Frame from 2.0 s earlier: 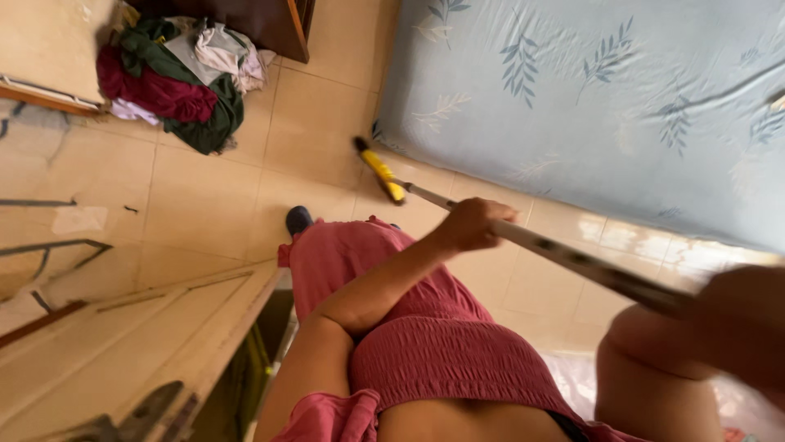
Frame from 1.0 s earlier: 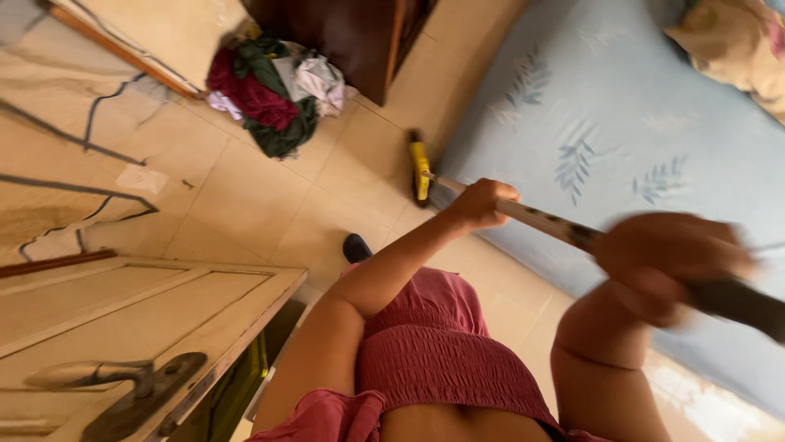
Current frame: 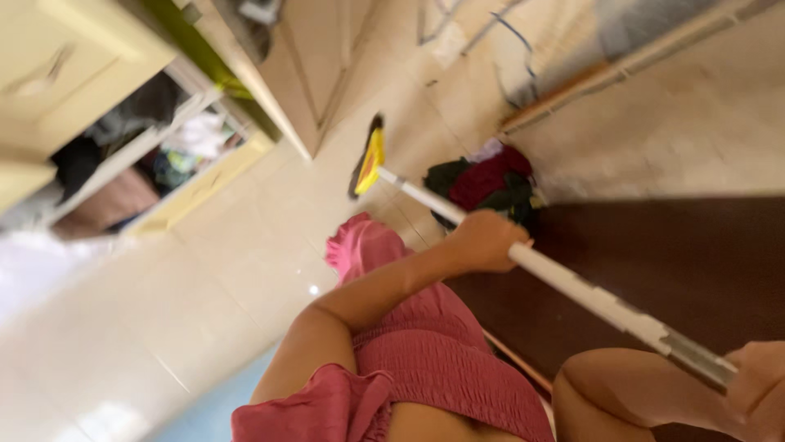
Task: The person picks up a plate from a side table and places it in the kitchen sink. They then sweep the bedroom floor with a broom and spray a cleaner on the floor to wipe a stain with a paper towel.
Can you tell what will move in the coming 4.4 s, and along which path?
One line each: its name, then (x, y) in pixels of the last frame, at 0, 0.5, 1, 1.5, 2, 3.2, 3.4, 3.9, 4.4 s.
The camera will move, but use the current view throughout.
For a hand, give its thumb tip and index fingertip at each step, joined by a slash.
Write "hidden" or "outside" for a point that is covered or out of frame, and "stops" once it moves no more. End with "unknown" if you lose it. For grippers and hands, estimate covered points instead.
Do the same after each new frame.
yellow broom with white handle: (521, 254) (286, 256) (474, 166) (370, 254) (512, 92) (385, 210) (304, 292) (117, 428) outside
left hand: (524, 250)/(513, 251) (304, 253)/(300, 245) (491, 168)/(491, 161) (375, 248)/(375, 244) (521, 83)/(520, 81) (388, 180)/(384, 173) (316, 242)/(310, 240) (174, 347)/(166, 349) outside
right hand: (654, 269)/(668, 280) (360, 273)/(382, 261) (570, 128)/(601, 149) (460, 204)/(468, 199) outside/(679, 17) (497, 187)/(486, 172) (421, 306)/(393, 274) outside outside

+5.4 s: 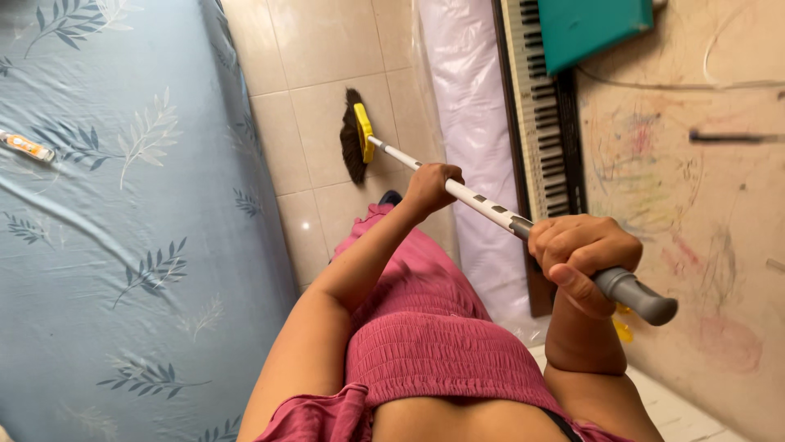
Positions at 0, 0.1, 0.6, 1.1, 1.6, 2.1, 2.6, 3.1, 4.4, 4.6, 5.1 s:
yellow broom with white handle: (455, 188) (457, 164) (462, 87) (444, 24) (435, 61) (407, 109) (385, 125) (374, 241) outside outside (422, 305)
left hand: (457, 187)/(457, 185) (460, 170)/(461, 169) (460, 118)/(460, 117) (436, 61)/(438, 60) (430, 93)/(434, 88) (409, 134)/(405, 142) (389, 135)/(390, 134) (362, 221)/(370, 216) outside outside (390, 264)/(400, 261)
right hand: (555, 271)/(583, 283) (574, 213)/(600, 229) (598, 54)/(622, 86) outside outside outside/(479, 1) (432, 84)/(446, 139) (423, 333)/(408, 354) outside outside (433, 430)/(446, 438)

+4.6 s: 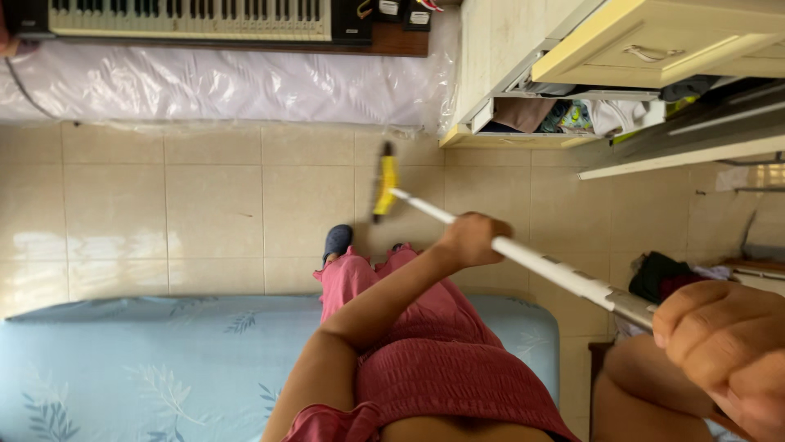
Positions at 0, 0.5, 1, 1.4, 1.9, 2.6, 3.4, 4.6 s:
yellow broom with white handle: (503, 246) (277, 189) (497, 250) (441, 230) (638, 273) (579, 291) (783, 328) outside
left hand: (503, 251)/(507, 243) (283, 206)/(286, 196) (481, 263)/(492, 261) (412, 238)/(419, 235) (598, 275)/(602, 268) (508, 277)/(517, 271) (681, 328)/(693, 320) outside
right hand: (711, 370)/(738, 375) (302, 219)/(314, 208) (556, 310)/(558, 312) (528, 297)/(545, 325) (709, 328)/(725, 362) (746, 361)/(750, 401) outside outside

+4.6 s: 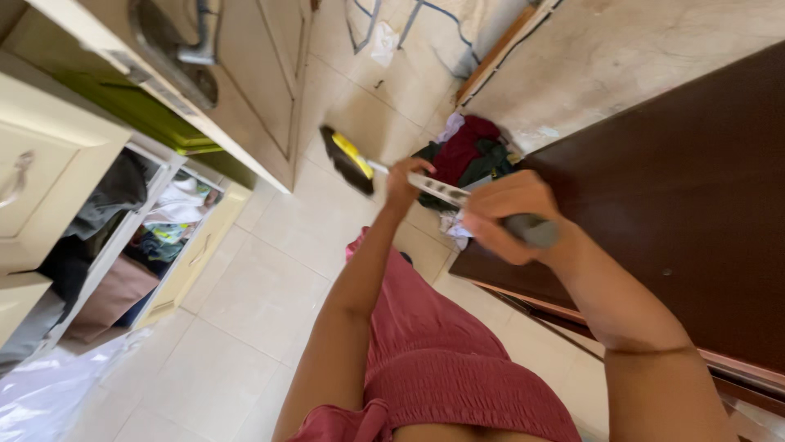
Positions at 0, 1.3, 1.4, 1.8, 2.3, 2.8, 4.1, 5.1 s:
yellow broom with white handle: (420, 182) (418, 4) outside outside outside outside outside outside
crumpled white tissue: (384, 43) (384, 43) outside outside stops
left hand: (422, 175)/(429, 171) (419, 31)/(426, 26) outside (458, 14)/(463, 3) outside outside outside outside
right hand: (467, 217)/(494, 228) outside outside outside outside outside outside outside

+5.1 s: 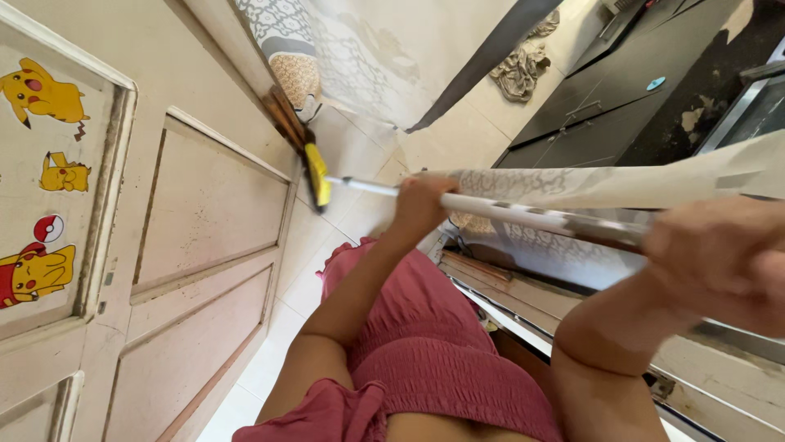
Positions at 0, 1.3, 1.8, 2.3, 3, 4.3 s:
yellow broom with white handle: (456, 203) (466, 291) (488, 97) (490, 7) outside outside
left hand: (445, 200)/(452, 195) (433, 273)/(442, 264) (474, 123)/(469, 115) (486, 42)/(487, 34) outside outside
right hand: (633, 237)/(641, 254) (568, 321)/(596, 335) (524, 87)/(559, 121) unknown

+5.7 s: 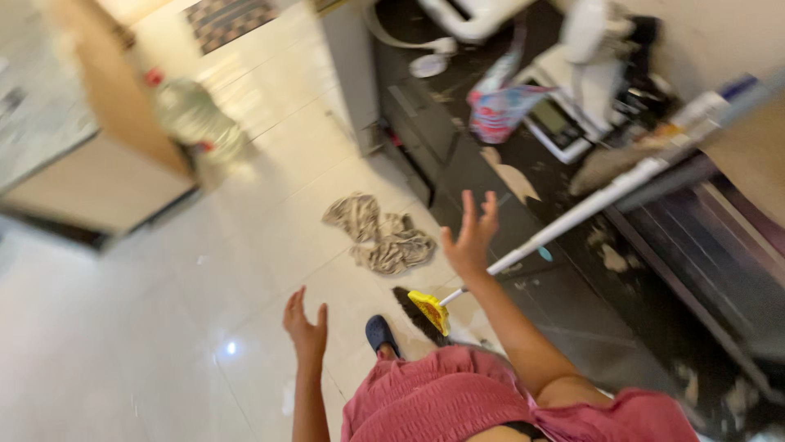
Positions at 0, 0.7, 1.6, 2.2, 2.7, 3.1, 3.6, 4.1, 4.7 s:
left hand: (326, 306)/(303, 288) (292, 244)/(259, 218) (123, 277)/(49, 308) (105, 189)/(45, 199) (115, 22)/outside outside outside outside outside
right hand: (446, 229)/(469, 193) (373, 203)/(386, 172) (238, 131)/(232, 103) (176, 42)/(168, 15) outside outside outside outside outside

